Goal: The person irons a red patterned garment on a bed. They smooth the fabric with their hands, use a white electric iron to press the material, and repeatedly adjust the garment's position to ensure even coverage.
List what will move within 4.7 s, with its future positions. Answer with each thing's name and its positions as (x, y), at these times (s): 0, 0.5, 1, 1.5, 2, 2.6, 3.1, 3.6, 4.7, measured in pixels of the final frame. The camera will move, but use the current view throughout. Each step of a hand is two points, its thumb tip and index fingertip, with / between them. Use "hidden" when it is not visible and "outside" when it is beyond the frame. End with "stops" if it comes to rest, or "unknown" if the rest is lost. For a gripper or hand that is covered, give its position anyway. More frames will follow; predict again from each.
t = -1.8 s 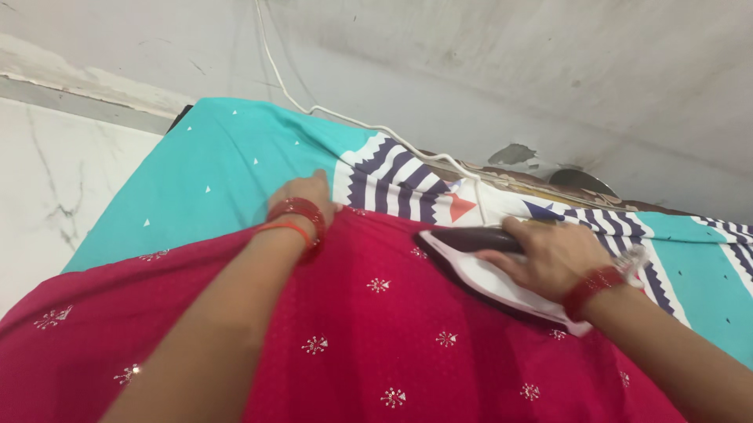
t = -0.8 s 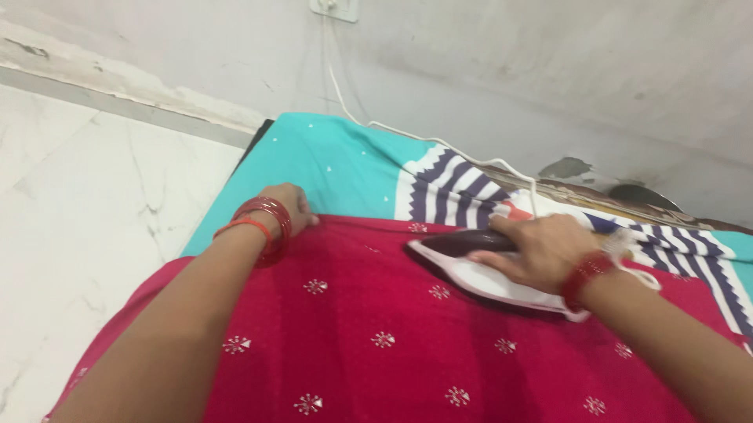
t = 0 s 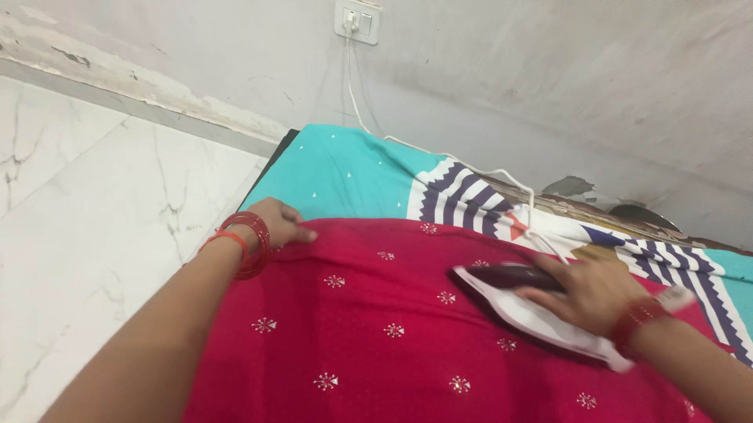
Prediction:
white and dark electric iron: (539, 308) (431, 259) (532, 314) (556, 311) (531, 295) (529, 386) (440, 301) (452, 406) outside
red patterned garment: (400, 329) (388, 344) (395, 357) stops
left hand: (309, 240)/(299, 230) (308, 222)/(302, 222) (344, 298)/(349, 265) (341, 280)/(330, 249) (331, 281)/(328, 258) (337, 270)/(327, 245) (289, 294)/(302, 247) (286, 306)/(302, 255) (299, 314)/(306, 284)
right hand: (522, 294)/(538, 262) (412, 239)/(436, 216) (505, 280)/(535, 254) (531, 285)/(560, 256) (514, 254)/(542, 243) (507, 365)/(532, 330) (411, 259)/(443, 237) (430, 386)/(469, 364) outside/(500, 396)

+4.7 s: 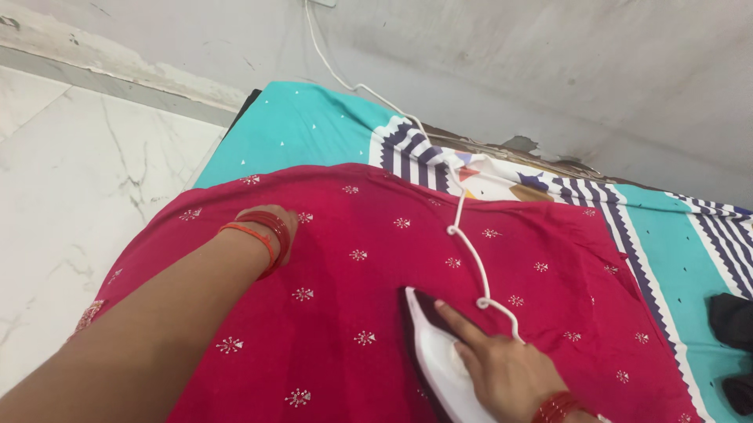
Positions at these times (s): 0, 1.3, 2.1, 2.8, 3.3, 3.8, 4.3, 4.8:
white and dark electric iron: (459, 364) (504, 350) (506, 304) (524, 248) (529, 295) (504, 329) (400, 190) (362, 95)
left hand: (272, 253)/(277, 229) (388, 276)/(394, 215) (383, 301)/(390, 213) (413, 249)/(401, 206) (395, 249)/(398, 211) (306, 224)/(297, 196) (289, 212)/(280, 193) (294, 215)/(282, 195)
right hand: (457, 348)/(440, 296) (495, 310)/(488, 275) (493, 260)/(490, 227) (513, 210)/(511, 184) (516, 251)/(518, 225) (489, 305)/(490, 269) (391, 161)/(397, 146) (378, 91)/(394, 70)

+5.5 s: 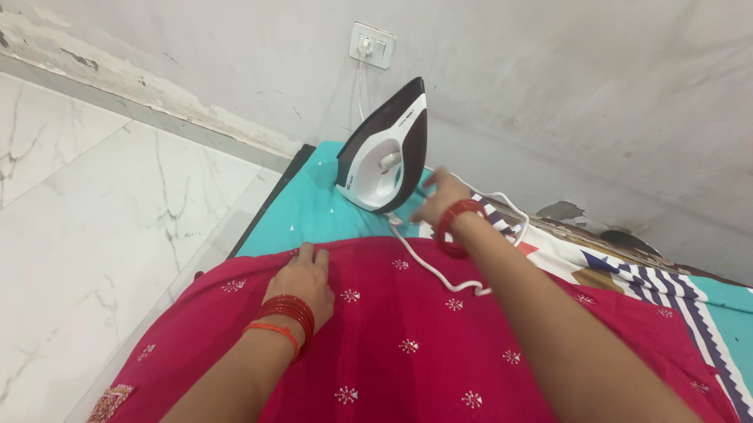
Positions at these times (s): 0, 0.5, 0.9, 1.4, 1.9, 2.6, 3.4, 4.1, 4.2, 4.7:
red patterned garment: (400, 338) (400, 338) (400, 338) (399, 374) (399, 390) (415, 380) (432, 378) (425, 374) (396, 369) (396, 369)
left hand: (324, 293)/(318, 267) (321, 296)/(317, 269) (317, 339)/(329, 284) outside outside (463, 321)/(459, 280) (481, 301)/(472, 297) (474, 291)/(471, 280) (481, 306)/(487, 303) (486, 342)/(480, 291)
right hand: (412, 220)/(429, 188) (491, 251)/(492, 199) (626, 394)/(632, 382) outside outside (652, 380)/(667, 386) (678, 350)/(682, 351) (685, 351)/(709, 342) (631, 338)/(625, 334) (598, 352)/(614, 318)

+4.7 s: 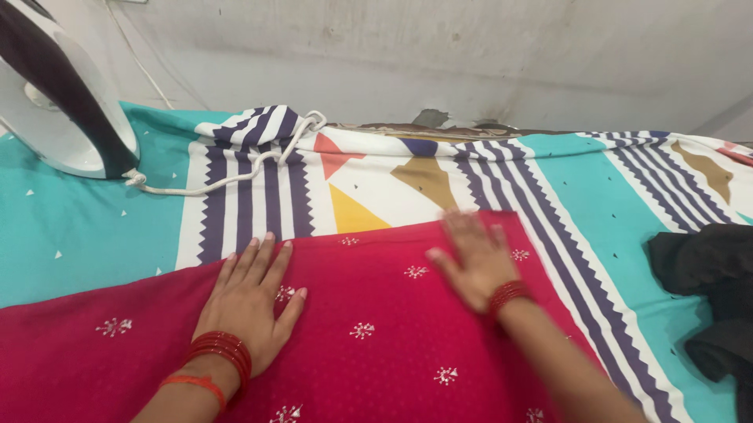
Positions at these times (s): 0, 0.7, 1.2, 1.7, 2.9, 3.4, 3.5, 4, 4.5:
white and dark electric iron: (61, 96) (61, 96) (61, 96) (68, 72) (421, 264) (364, 263) (413, 258) (525, 249) (355, 256)
left hand: (301, 290)/(286, 235) (299, 288)/(284, 234) (261, 300)/(241, 260) (138, 325)/(120, 299) (112, 333)/(90, 295) (124, 341)/(96, 303) (129, 338)/(100, 300) (126, 330)/(101, 295) (155, 342)/(139, 298)
right hand: (431, 251)/(445, 211) (353, 290)/(363, 239) (455, 235)/(473, 221) (110, 134)/(153, 111) (421, 238)/(426, 220) (332, 237)/(349, 220) (388, 233)/(399, 216) (510, 225)/(516, 209) (315, 233)/(328, 217)

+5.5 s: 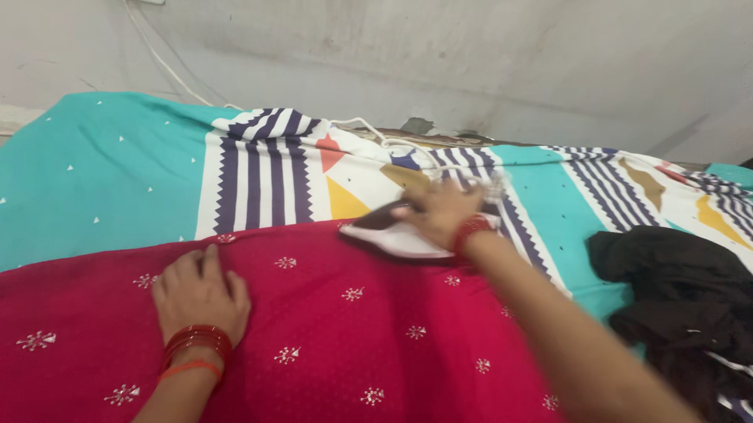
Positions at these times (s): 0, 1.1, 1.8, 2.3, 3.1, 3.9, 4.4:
white and dark electric iron: (414, 231) (476, 221) (510, 255) (512, 250) (475, 230) (355, 250) (504, 245)
left hand: (231, 273)/(208, 246) (228, 274)/(206, 244) (228, 273)/(205, 243) (229, 277)/(206, 244) (236, 275)/(211, 242) (227, 274)/(200, 243) (281, 218)/(286, 216)
right hand: (396, 215)/(404, 199) (465, 196)/(474, 185) (498, 207)/(524, 209) (495, 201)/(520, 202) (457, 191)/(475, 188) (328, 238)/(343, 216) (491, 239)/(489, 212)

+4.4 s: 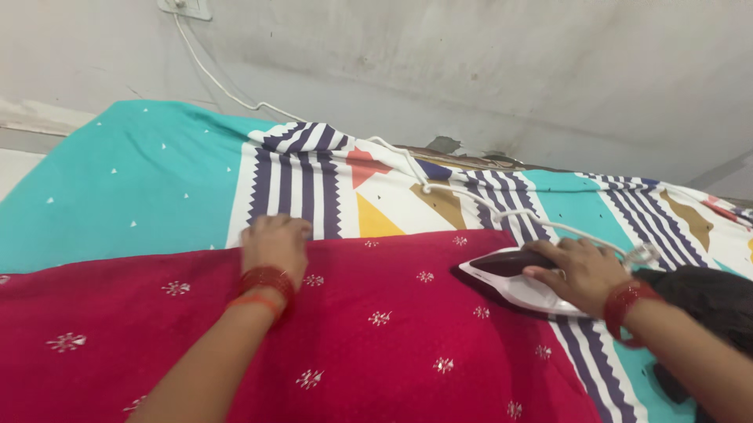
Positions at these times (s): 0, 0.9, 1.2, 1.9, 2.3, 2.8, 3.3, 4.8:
white and dark electric iron: (537, 282) (467, 255) (402, 247) outside (484, 371) (471, 340) outside (539, 320)
red patterned garment: (312, 331) (320, 327) (318, 334) (289, 391) stops
left hand: (303, 234)/(309, 232) (334, 227)/(333, 222) (295, 212)/(303, 199) (330, 374)/(296, 318) (355, 390)/(336, 329) (345, 383)/(335, 323) (257, 376)/(251, 325) (392, 385)/(382, 328)
right hand: (523, 275)/(521, 244) (449, 244)/(449, 220) (373, 237)/(376, 214) (550, 400)/(554, 366) (463, 317)/(471, 281) (448, 297)/(456, 267) (412, 414)/(417, 358) (524, 274)/(536, 255)

